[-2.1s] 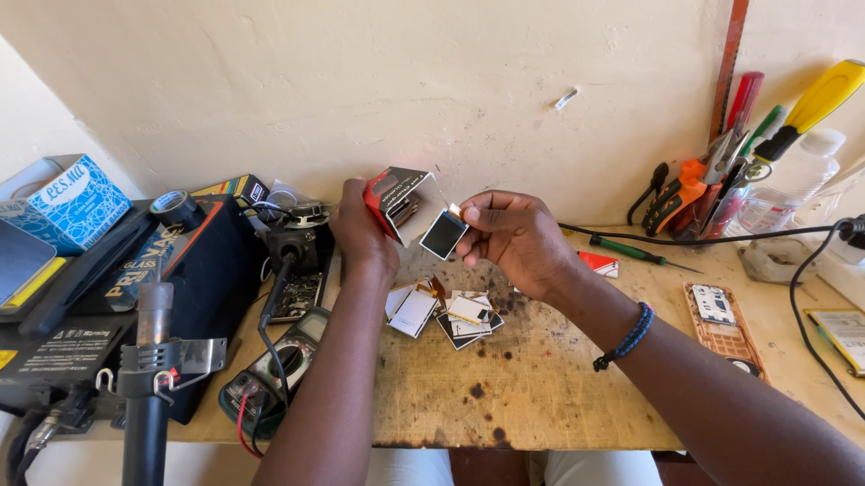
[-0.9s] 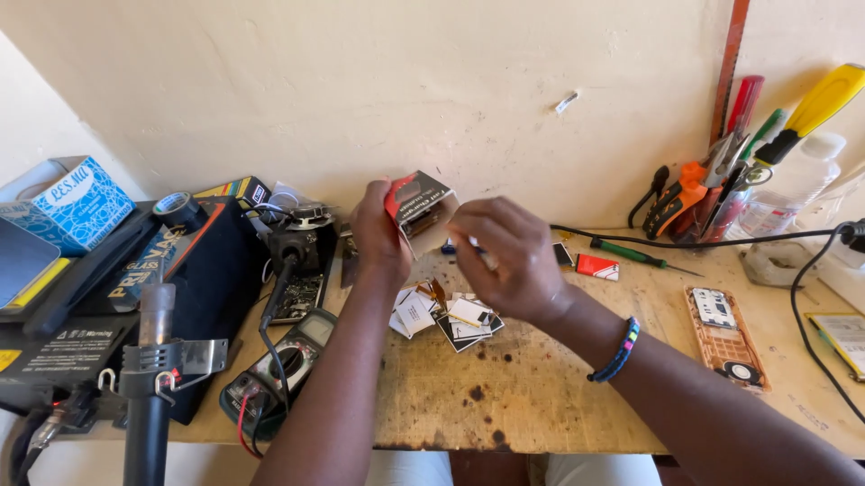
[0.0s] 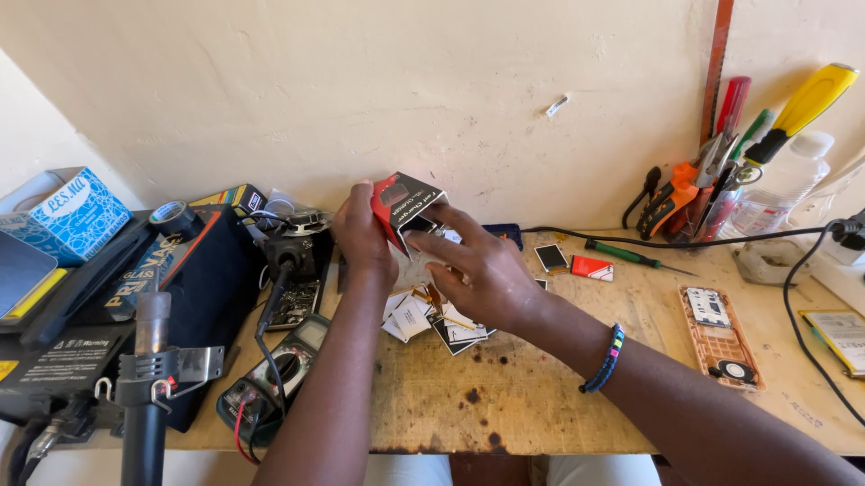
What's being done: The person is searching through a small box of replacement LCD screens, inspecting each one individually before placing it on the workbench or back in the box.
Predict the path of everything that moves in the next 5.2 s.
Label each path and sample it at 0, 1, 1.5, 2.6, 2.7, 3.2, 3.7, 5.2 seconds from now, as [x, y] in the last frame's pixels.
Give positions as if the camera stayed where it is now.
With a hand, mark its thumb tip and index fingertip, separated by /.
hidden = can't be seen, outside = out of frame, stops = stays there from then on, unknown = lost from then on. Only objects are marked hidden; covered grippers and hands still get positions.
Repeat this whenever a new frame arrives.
red and black cardboard box: [407, 211] [429, 219] [401, 211] [400, 211] [400, 210] [395, 207] [394, 205] [383, 204]
small LCD screen with mirrored back: hidden [454, 245] [454, 196] [447, 240] [447, 241] [448, 221] [417, 300] [415, 309]
small grey LCD screen: hidden hidden [421, 229] [411, 228] [409, 227] [409, 224] [401, 222] [419, 268]
left hand: [372, 184]/[384, 197] [388, 190]/[406, 203] [366, 192]/[377, 198] [363, 192]/[371, 197] [362, 191]/[370, 197] [355, 191]/[366, 195] [357, 190]/[363, 193] [343, 181]/[357, 191]
right hand: [437, 262]/[409, 237] [435, 253]/[451, 243] [476, 202]/[475, 199] [457, 222]/[461, 210] [456, 222]/[460, 206] [458, 213]/[467, 196] [425, 285]/[415, 277] [424, 261]/[417, 259]

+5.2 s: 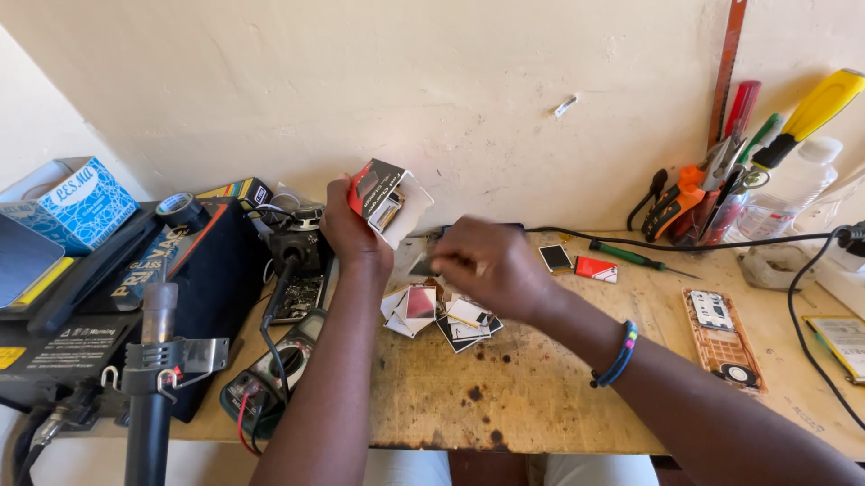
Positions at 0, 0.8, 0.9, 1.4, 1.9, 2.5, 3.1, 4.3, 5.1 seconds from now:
red and black cardboard box: [389, 201] [433, 220] [446, 226] [416, 212] [416, 208] [436, 198] [432, 196] [397, 183] [415, 193]
LCD screen with white printed back: hidden hidden hidden [424, 235] [430, 241] [450, 236] [451, 234] [442, 232] [414, 314]
left hand: [350, 177]/[364, 187] [404, 186]/[416, 202] [416, 195]/[427, 215] [385, 181]/[398, 194] [373, 184]/[388, 199] [392, 168]/[411, 185] [383, 167]/[402, 170] [352, 164]/[369, 167] [373, 164]/[389, 167]
right hand: [430, 259]/[424, 257] [444, 246]/[438, 248] [451, 249]/[453, 256] [451, 249]/[440, 255] [437, 252]/[439, 250] [457, 243]/[455, 226] [464, 240]/[469, 226] [458, 241]/[455, 229] [428, 293]/[416, 279]

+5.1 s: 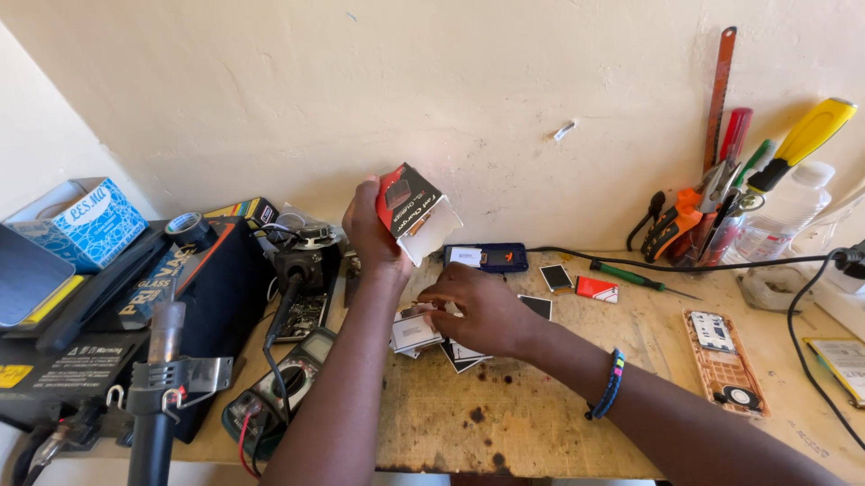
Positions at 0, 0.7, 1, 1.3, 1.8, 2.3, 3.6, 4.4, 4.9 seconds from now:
red and black cardboard box: [416, 212] [442, 222] [433, 217] [424, 216] [423, 215] [421, 215] [426, 218] [430, 221] [454, 232]
left hand: [376, 184]/[391, 186] [412, 190]/[422, 202] [403, 187]/[416, 199] [392, 186]/[405, 192] [389, 188]/[402, 192] [387, 188]/[399, 194] [397, 186]/[407, 193] [403, 195]/[413, 204] [425, 198]/[433, 217]
right hand: [429, 309]/[417, 296] [440, 293]/[431, 258] [440, 283]/[422, 252] [451, 269]/[438, 256] [453, 262]/[442, 261] [463, 250]/[451, 253] [467, 245]/[458, 250] [459, 255]/[450, 256] [468, 246]/[459, 255]

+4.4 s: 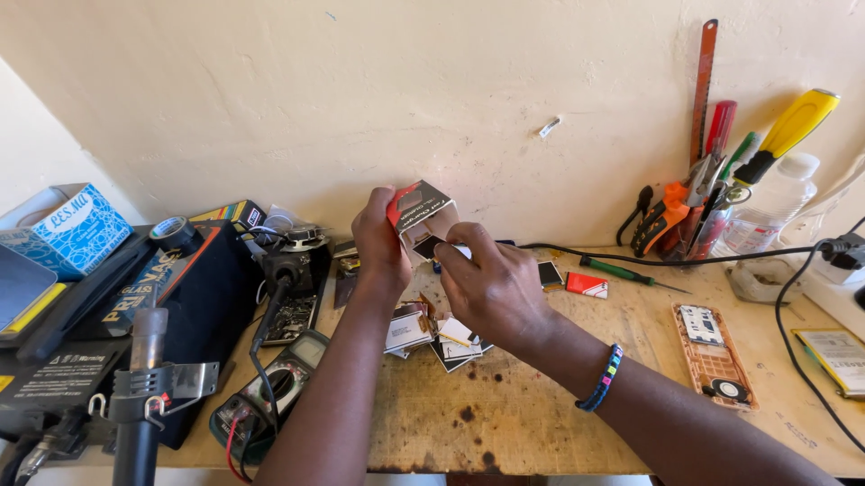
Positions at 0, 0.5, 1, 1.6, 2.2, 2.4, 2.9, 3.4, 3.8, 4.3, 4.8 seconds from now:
red and black cardboard box: [422, 219] [446, 229] [396, 207] [400, 209] [398, 211] [399, 211] [412, 213] [428, 219] [414, 217] [398, 211] [392, 211]
LCD screen with white printed back: [406, 331] [406, 331] [396, 332] [402, 333] [403, 330] [409, 318] [428, 220] [421, 231] [415, 240] [403, 227] [393, 228]
bunch of silver-backed LCD screens: hidden hidden hidden hidden hidden hidden [413, 334] [413, 334] [413, 334] [409, 330] [409, 305]
left hand: [394, 193]/[404, 202] [416, 196]/[424, 215] [358, 188]/[371, 191] [358, 192]/[371, 197] [356, 192]/[369, 198] [358, 190]/[371, 195] [368, 187]/[387, 202] [387, 200]/[405, 216] [373, 194]/[386, 209] [355, 197]/[370, 203] [352, 192]/[364, 199]
right hand: [449, 253]/[440, 254] [458, 244]/[450, 253] [409, 361]/[391, 321] [423, 350]/[407, 326] [417, 347]/[407, 320] [425, 329]/[415, 304] [444, 237]/[454, 215] [421, 259]/[429, 240] [432, 249]/[430, 244] [395, 369]/[425, 316] [410, 319]/[411, 298]

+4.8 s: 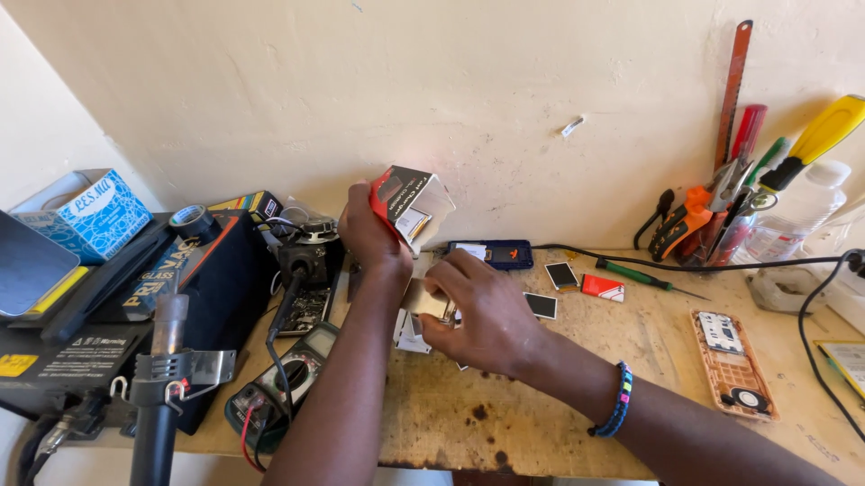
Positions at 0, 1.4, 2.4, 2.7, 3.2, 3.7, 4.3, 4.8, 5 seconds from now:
red and black cardboard box: [411, 207] [434, 214] [432, 211] [432, 210] [436, 211] [439, 211] [412, 209] [411, 207] [403, 204]
bunch of silver-backed LCD screens: [428, 301] [447, 247] [436, 233] [436, 231] [439, 237] hidden hidden hidden hidden
left hand: [371, 186]/[383, 193] [397, 183]/[411, 204] [394, 189]/[406, 201] [392, 186]/[404, 197] [396, 185]/[410, 195] [401, 185]/[413, 196] [384, 183]/[394, 192] [374, 184]/[384, 192] [364, 183]/[375, 190]
right hand: [428, 315]/[429, 294] [437, 268]/[434, 237] [452, 267]/[436, 270] [455, 268]/[437, 263] [463, 264]/[436, 251] [459, 268]/[429, 249] [483, 245]/[460, 235] [440, 314]/[433, 292] [461, 294]/[447, 290]

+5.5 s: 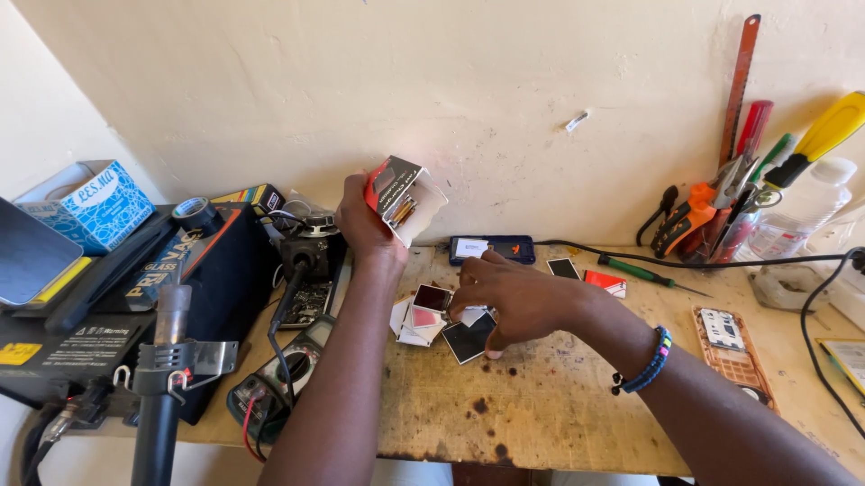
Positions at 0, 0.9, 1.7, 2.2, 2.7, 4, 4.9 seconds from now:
red and black cardboard box: [404, 198] [406, 200] [408, 200] [408, 200] [417, 205] [466, 223] [419, 202]
small white-backed LCD screen: [472, 313] [476, 294] [485, 274] hidden hidden hidden hidden
small LCD screens with ribbon cables: hidden hidden [471, 303] [473, 299] [462, 287] hidden hidden
left hand: [368, 174]/[379, 181] [368, 177]/[379, 183] [370, 177]/[380, 184] [371, 177]/[380, 185] [384, 182]/[390, 190] [437, 200]/[447, 210] [390, 183]/[398, 194]
right hand: [487, 360]/[451, 319] [458, 324]/[458, 287] [487, 288]/[481, 275] [469, 325]/[461, 299] [465, 291]/[455, 282] [482, 220]/[471, 228] [475, 285]/[459, 276]

